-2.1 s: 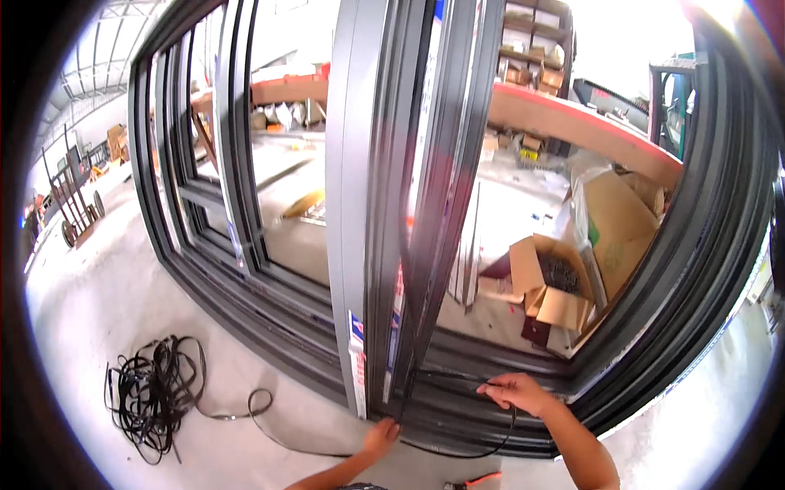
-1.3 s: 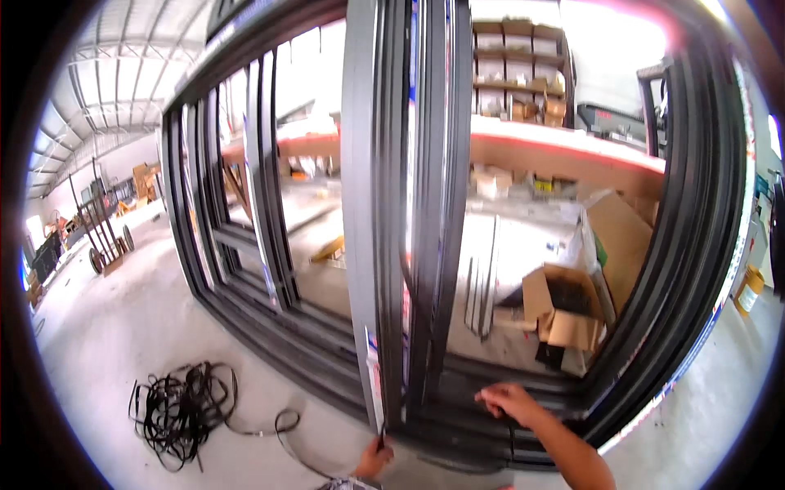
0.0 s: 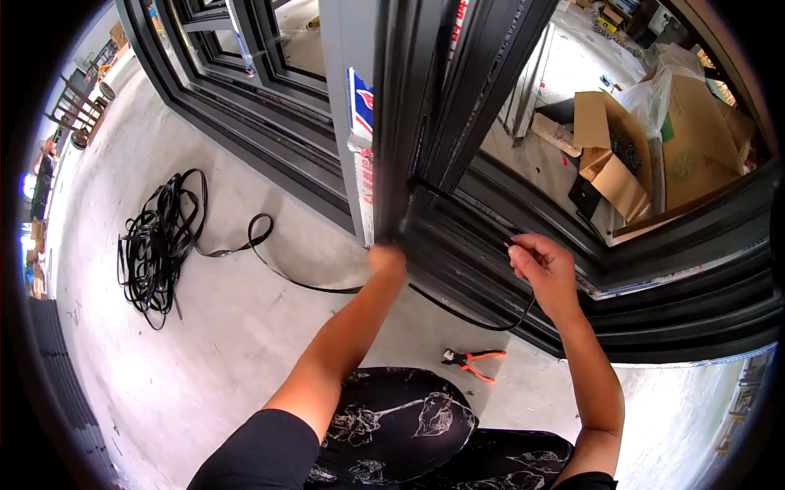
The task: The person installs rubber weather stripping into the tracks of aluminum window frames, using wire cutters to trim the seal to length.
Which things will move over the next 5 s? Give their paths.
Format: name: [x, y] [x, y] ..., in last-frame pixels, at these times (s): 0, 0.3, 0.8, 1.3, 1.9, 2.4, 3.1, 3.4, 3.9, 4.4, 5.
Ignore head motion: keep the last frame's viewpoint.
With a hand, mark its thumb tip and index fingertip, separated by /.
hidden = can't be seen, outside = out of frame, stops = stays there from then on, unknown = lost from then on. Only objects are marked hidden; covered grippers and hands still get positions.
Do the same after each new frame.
orange-handled cutters: [469, 360] [469, 360] [469, 360] [469, 360] [464, 357] [406, 316] [399, 319] [398, 320] [401, 320] [398, 317] [423, 352]
thin black rubber strip length: [531, 303] [531, 311] [530, 323] [528, 324] [486, 262] stops
left hand: [395, 239]/[398, 242] [389, 235]/[390, 235] [386, 233]/[383, 231] [389, 238]/[386, 238] [358, 300]/[359, 292] [367, 294]/[368, 283] [369, 311]/[363, 303] [371, 317]/[364, 309] [371, 317]/[366, 310] [368, 317]/[369, 313] [353, 279]/[358, 264]
right hand: [511, 250]/[510, 243] [513, 265]/[511, 257] [516, 271]/[515, 262] [521, 270]/[529, 250] [464, 367]/[466, 356] [409, 339]/[408, 327] [403, 336]/[399, 321] [403, 334]/[401, 325] [402, 333]/[405, 327] [399, 329]/[408, 325] [425, 359]/[425, 353]

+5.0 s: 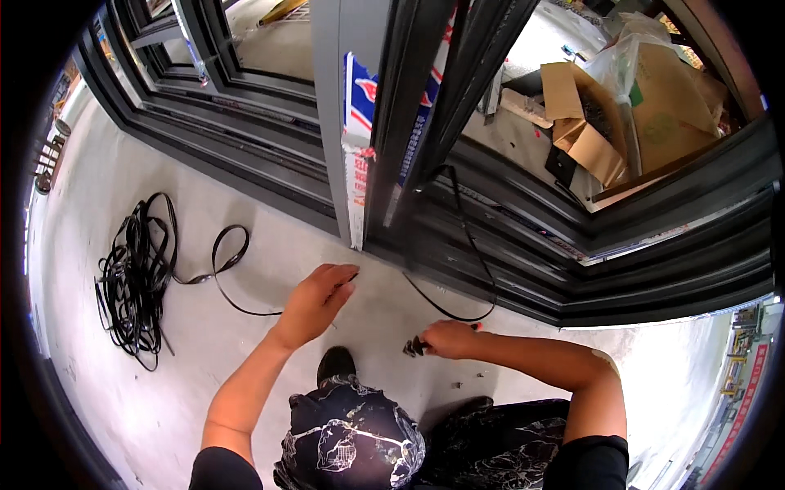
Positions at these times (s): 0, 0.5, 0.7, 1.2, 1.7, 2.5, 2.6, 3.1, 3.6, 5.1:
thin black rubber strip length: [476, 249] [502, 306] [495, 279] [508, 323] [518, 344] stops
wide black rubber strip length: [432, 129] [398, 128] [388, 116] [345, 105] [401, 75] [415, 27] [409, 3] outside outside [475, 14]
large dark gray aluminum window frame: [356, 37] [356, 37] [356, 37] [356, 37] [356, 37] outside hidden hidden hidden hidden
left hand: [350, 286]/[352, 269] [390, 196]/[384, 173] [404, 214]/[392, 212] [350, 222]/[341, 227] [401, 246]/[393, 251] outside outside unknown
right hand: [430, 350]/[429, 345] [411, 199]/[418, 186] [408, 272]/[418, 267] [522, 362]/[523, 363] [392, 206]/[407, 178] [427, 94]/[441, 94] [439, 61]/[454, 63] outside outside [539, 1]/[538, 21]

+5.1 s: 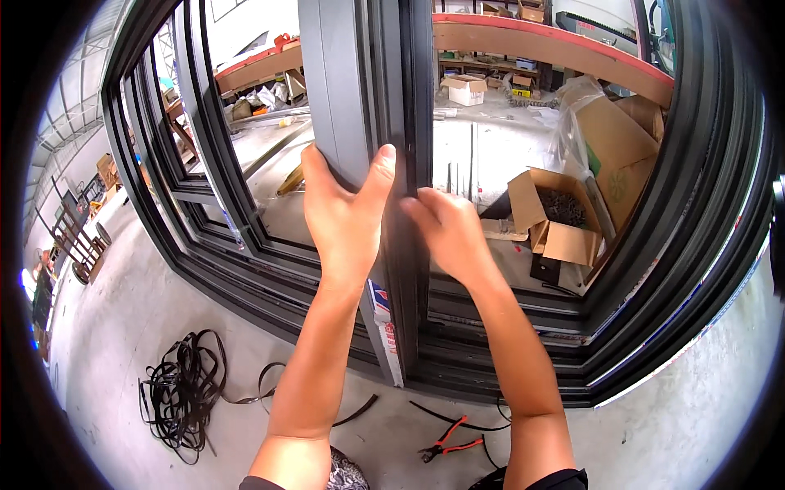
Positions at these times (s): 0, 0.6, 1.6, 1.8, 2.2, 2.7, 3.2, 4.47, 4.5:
wide black rubber strip length: [402, 196] [407, 221] [406, 195] [410, 226] [407, 243] [408, 256] [407, 270] [405, 284] [405, 284]
large dark gray aluminum window frame: [350, 129] [354, 136] [351, 137] [352, 141] [349, 152] [351, 158] [358, 173] [361, 190] [362, 190]
left hand: [388, 149]/[349, 149] [393, 156]/[347, 148] [339, 161]/[336, 145] [333, 161]/[340, 157] [332, 157]/[345, 167] [329, 158]/[344, 174] [317, 157]/[338, 160] [316, 156]/[322, 142] [316, 156]/[324, 144]
right hand: [405, 197]/[416, 204] [409, 243]/[422, 244] [404, 131]/[415, 133] [409, 249]/[418, 244] [411, 277]/[420, 275] [408, 281]/[423, 285] [412, 302]/[422, 302] [410, 332]/[422, 332] [410, 333]/[422, 333]

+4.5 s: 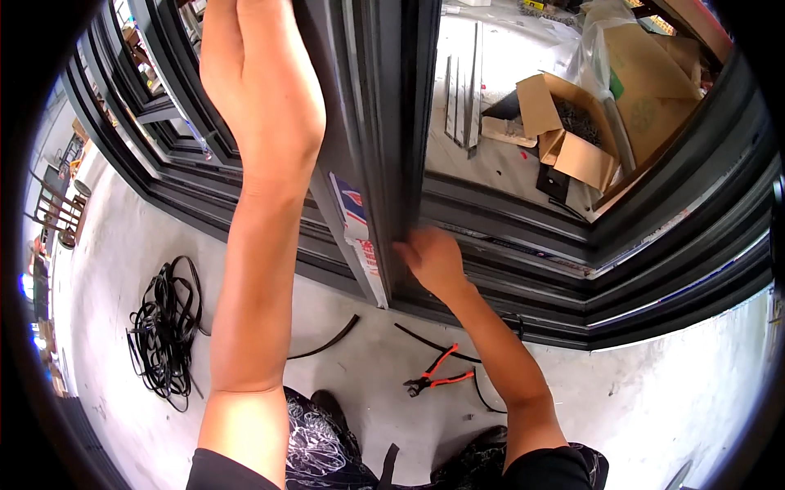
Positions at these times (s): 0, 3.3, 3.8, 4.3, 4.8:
wide black rubber strip length: [392, 184] [432, 257] [424, 259] [413, 243] [404, 220]
large dark gray aluminum window frame: [334, 55] hidden hidden [342, 177] [347, 148]
right hand: [397, 247]/[412, 247] [407, 282]/[415, 281] [414, 277]/[420, 274] [413, 261]/[416, 252] [403, 252]/[415, 263]

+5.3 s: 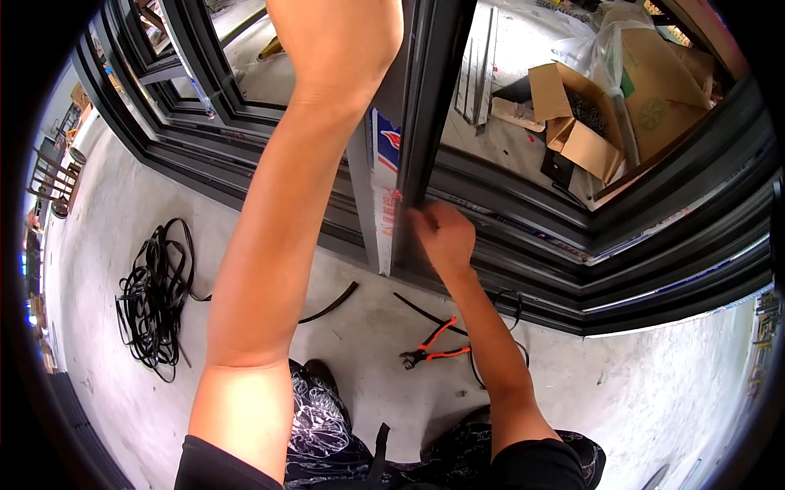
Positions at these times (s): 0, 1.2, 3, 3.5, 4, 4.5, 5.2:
wide black rubber strip length: [412, 184] [409, 189] [409, 193] [409, 197] [406, 210] [410, 217] [400, 212]
large dark gray aluminum window frame: [399, 80] [397, 84] hidden hidden hidden [372, 173] [372, 173]
right hand: [416, 211]/[428, 220] [406, 225]/[420, 225] [413, 231]/[421, 233] [415, 237]/[419, 232] [408, 254]/[409, 246] [414, 251]/[416, 248] [404, 247]/[409, 244]

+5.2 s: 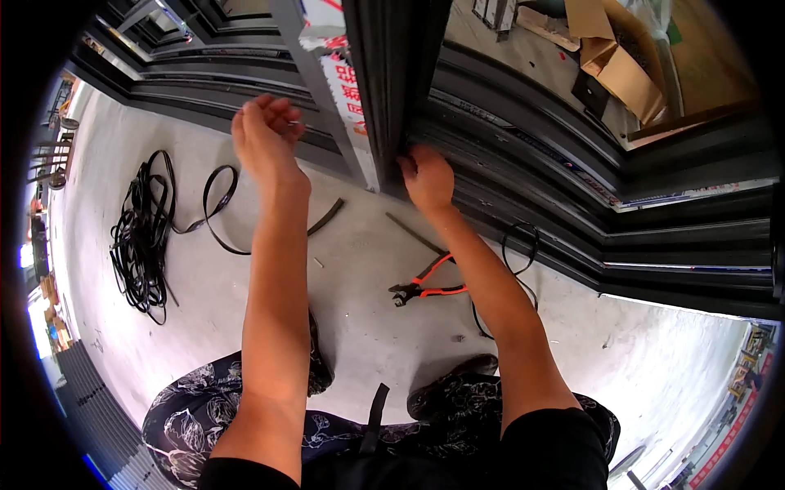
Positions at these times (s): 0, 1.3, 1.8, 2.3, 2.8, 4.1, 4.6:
thin black rubber strip length: [516, 273] [516, 273] [516, 273] [516, 273] [513, 274] [452, 306] [557, 45]
wide black rubber strip length: [395, 116] [385, 97] [386, 68] [387, 78] [387, 78] hidden hidden
large dark gray aluminum window frame: [319, 31] outside outside outside outside hidden hidden
left hand: [249, 104]/[267, 97] [238, 22]/[269, 15] [251, 25]/[279, 17] [244, 20]/[286, 11] [248, 9]/[289, 0] [449, 47]/[438, 63] unknown
right hand: [401, 159]/[407, 156] [394, 139]/[405, 141] [397, 136]/[408, 129] unknown

